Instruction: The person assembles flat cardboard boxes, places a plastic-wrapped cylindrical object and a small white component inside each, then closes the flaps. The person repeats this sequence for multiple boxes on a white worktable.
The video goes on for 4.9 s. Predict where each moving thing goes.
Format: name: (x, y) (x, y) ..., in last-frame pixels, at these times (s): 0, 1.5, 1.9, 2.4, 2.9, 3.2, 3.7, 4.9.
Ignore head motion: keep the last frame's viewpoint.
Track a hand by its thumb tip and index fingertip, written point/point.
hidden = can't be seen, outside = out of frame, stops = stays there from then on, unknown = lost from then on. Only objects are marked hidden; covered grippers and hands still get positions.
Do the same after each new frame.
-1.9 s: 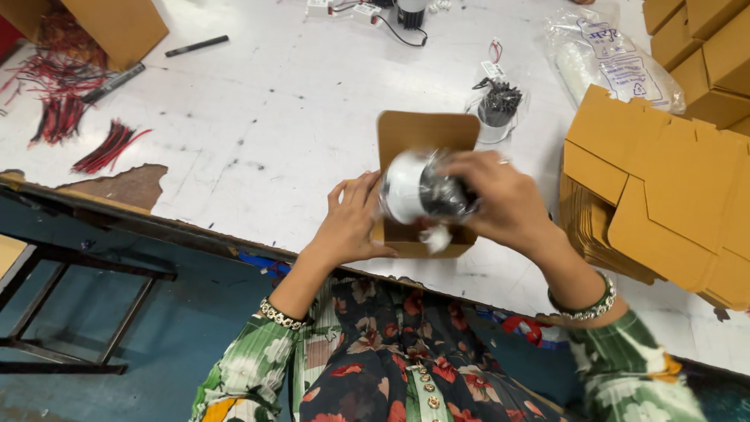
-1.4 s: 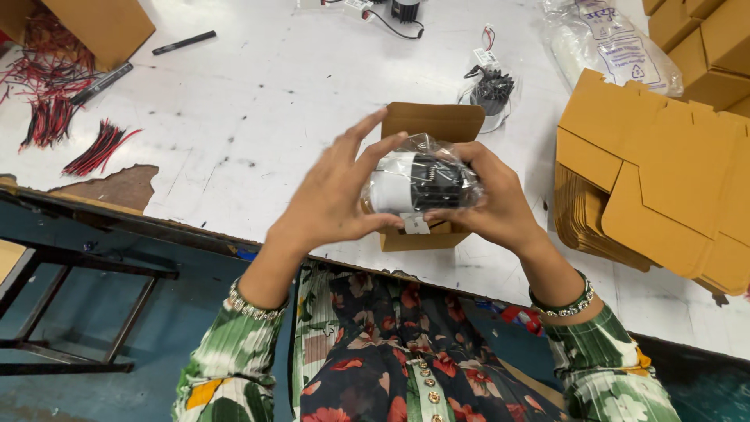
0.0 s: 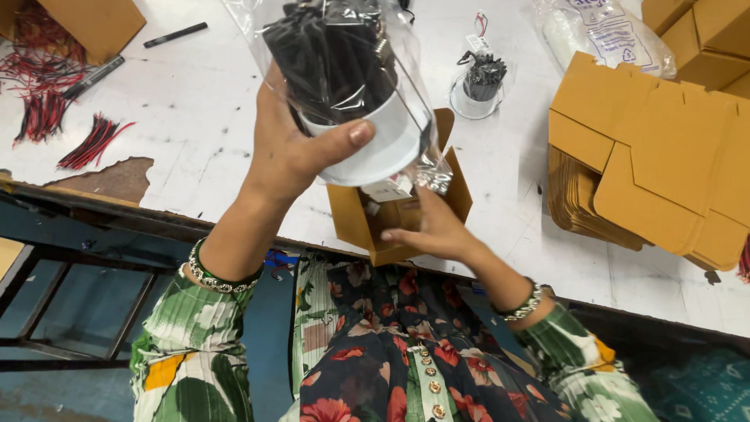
brown cardboard box: (398, 211) (393, 183) (398, 185) (404, 182) stops
plastic-wrapped cylindrical lamp: (348, 88) (401, 204) (389, 205) (389, 205) (389, 205) (389, 205) (389, 205) (410, 218)
small white driver with wires: (387, 188) (416, 168) (358, 182) (370, 191) (368, 194) (370, 197) hidden (353, 213)
left hand: (371, 135)/(349, 55) (379, 217)/(395, 183) (342, 196)/(338, 169) (352, 196)/(336, 159) (353, 198)/(341, 165) (351, 191)/(327, 151) (374, 170)/(379, 158) (424, 208)/(419, 210)
right hand: (391, 226)/(405, 167) (440, 176)/(427, 145) (375, 162)/(364, 156) (386, 177)/(363, 172) (382, 233)/(375, 200) (387, 230)/(376, 197) (471, 184)/(470, 169) (457, 192)/(448, 161)

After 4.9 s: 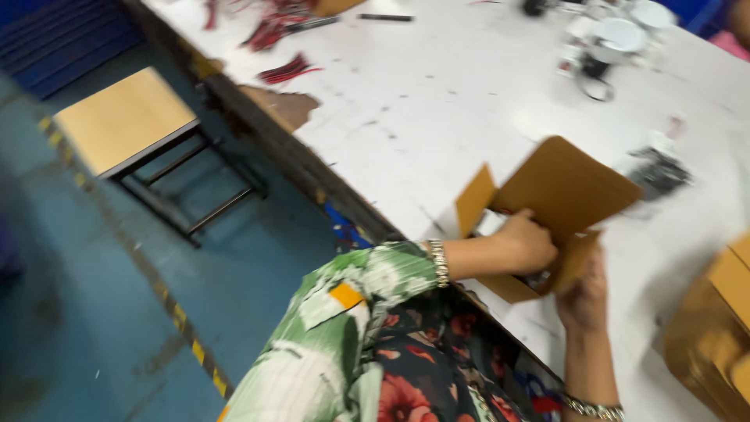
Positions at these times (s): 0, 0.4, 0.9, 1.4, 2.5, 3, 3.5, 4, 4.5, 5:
brown cardboard box: (539, 229) (529, 238) (532, 231) (533, 233) (544, 234) (547, 232) (550, 228) (546, 232) (539, 232) (535, 243)
plastic-wrapped cylindrical lamp: (521, 260) (508, 252) (508, 252) (508, 252) (534, 250) (521, 256) (529, 239) (561, 242) stops
left hand: (536, 259)/(528, 258) (450, 152)/(456, 138) (518, 222)/(510, 189) (508, 230)/(513, 213) (498, 243)/(489, 244) (500, 267)/(529, 247) (512, 264)/(534, 254) (514, 175)/(513, 167) (538, 223)/(523, 190) (520, 215)/(525, 203)
right hand: (585, 262)/(588, 229) (575, 267)/(601, 225) (546, 238)/(605, 208) (549, 259)/(572, 224) (528, 288)/(589, 235) (539, 287)/(590, 233) (540, 283)/(589, 230) (541, 286)/(589, 232) (563, 243)/(581, 230) (550, 241)/(570, 220)

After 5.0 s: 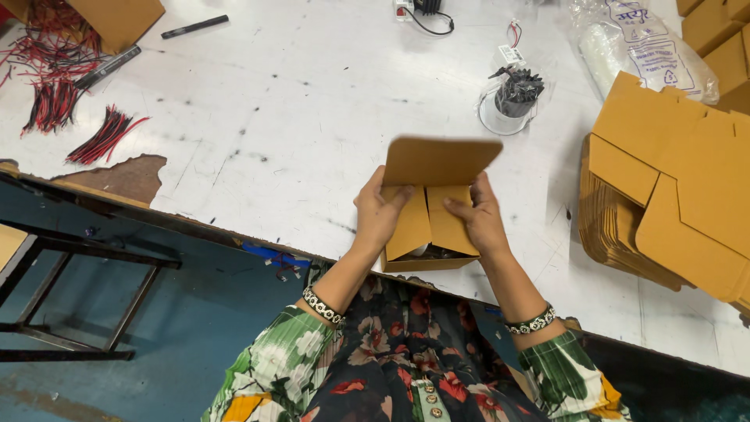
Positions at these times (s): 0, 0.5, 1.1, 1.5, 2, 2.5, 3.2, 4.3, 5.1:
brown cardboard box: (430, 217) (431, 228) (426, 221) (423, 217) (423, 220) (427, 206) (432, 208) (429, 209) (525, 100)
plastic-wrapped cylindrical lamp: (513, 100) (513, 100) (513, 100) (513, 100) (513, 100) (513, 100) (513, 100) (515, 93) (355, 128)
left hand: (408, 192)/(407, 179) (403, 257)/(405, 210) (412, 272)/(413, 213) (413, 257)/(422, 229) (410, 261)/(423, 236) (412, 244)/(428, 225) (383, 283)/(383, 256) (520, 131)/(558, 84) (360, 148)/(376, 122)
right hand: (447, 201)/(455, 173) (453, 264)/(442, 206) (443, 253)/(435, 211) (444, 253)/(431, 221) (437, 259)/(432, 232) (439, 244)/(436, 221) (435, 244)/(442, 222) (447, 254)/(452, 212) (495, 146)/(519, 108)

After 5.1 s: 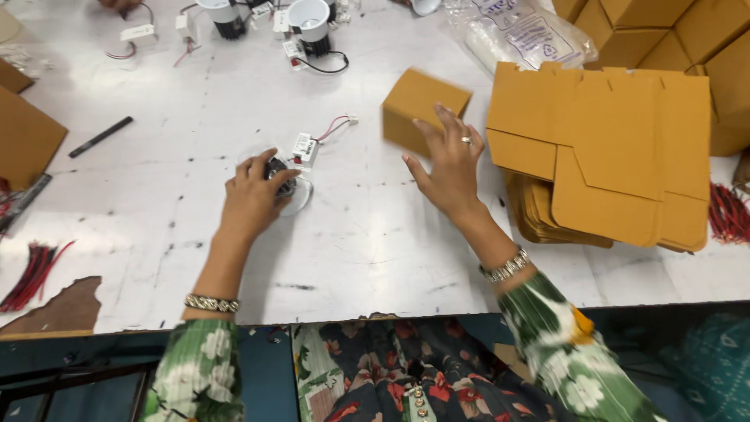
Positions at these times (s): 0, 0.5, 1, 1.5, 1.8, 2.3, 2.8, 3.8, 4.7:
brown cardboard box: (424, 111) (455, 58) stops
plastic-wrapped cylindrical lamp: (279, 182) (266, 179) (266, 179) (266, 179) (266, 179) (266, 179) (273, 151) (460, 108) (460, 108)
stack of flat cardboard boxes: (600, 156) (600, 156) (600, 156) (587, 152) (564, 156) (397, 230) (367, 268) (266, 205) (244, 213)
brown cardboard box: hidden hidden hidden hidden hidden hidden hidden (242, 191) (220, 208)
left hand: (290, 198)/(296, 170) (346, 249)/(337, 225) (351, 263)/(342, 242) (353, 261)/(346, 242) (352, 259)/(339, 238) (275, 267)/(276, 231) (277, 168)/(258, 149) (203, 240)/(185, 218) (202, 256)/(136, 243)
right hand: (401, 166)/(409, 128) outside (639, 398)/(580, 344) (691, 130)/(666, 129) (643, 136)/(622, 138) (472, 179)/(459, 153) (447, 222)/(432, 199) (337, 177)/(345, 161) (308, 213)/(339, 186)

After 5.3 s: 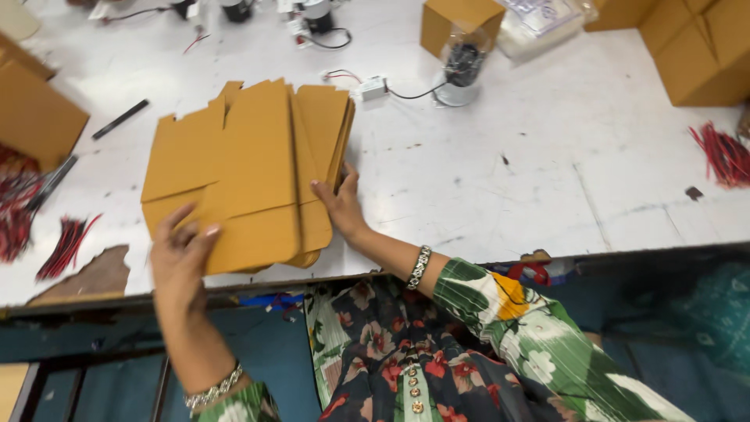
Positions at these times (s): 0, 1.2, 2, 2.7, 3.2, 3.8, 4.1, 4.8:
stack of flat cardboard boxes: (260, 176) (193, 178) stops
brown cardboard box: (223, 176) (484, 169) (428, 215) (408, 218) (399, 222) (368, 223) (383, 223) (398, 213)
left hand: (216, 230)/(188, 205) (398, 213)/(385, 174) (379, 244)/(385, 226) (436, 228)/(441, 220) (407, 251)/(401, 235) (358, 208)/(360, 191) (377, 204)/(376, 197) (410, 275)/(403, 226)
right hand: (313, 181)/(343, 159) (542, 168)/(558, 158) (474, 215)/(515, 164) (474, 231)/(460, 161) (444, 236)/(456, 184) (413, 245)/(425, 182) (416, 247)/(433, 188) (445, 210)/(439, 175)

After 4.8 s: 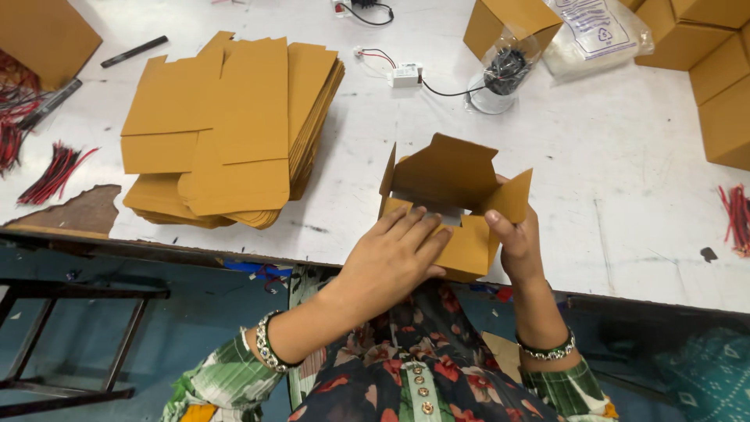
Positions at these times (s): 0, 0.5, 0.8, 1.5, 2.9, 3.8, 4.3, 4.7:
brown cardboard box: (451, 211) (439, 212) (441, 212) (435, 212) (433, 223) (445, 166) (420, 181) (420, 181)
left hand: (444, 274)/(448, 224) (391, 183)/(385, 147) (413, 211)/(407, 163) (418, 202)/(409, 149) (408, 273)/(401, 163) (393, 256)/(372, 218) (386, 238)/(349, 175) (353, 211)/(327, 183)
right hand: (492, 216)/(485, 178) (482, 216)/(478, 175) (524, 220)/(475, 167) (458, 220)/(468, 171) (506, 191)/(506, 166) (490, 216)/(501, 188) (506, 183)/(505, 180) (490, 64)/(485, 50)

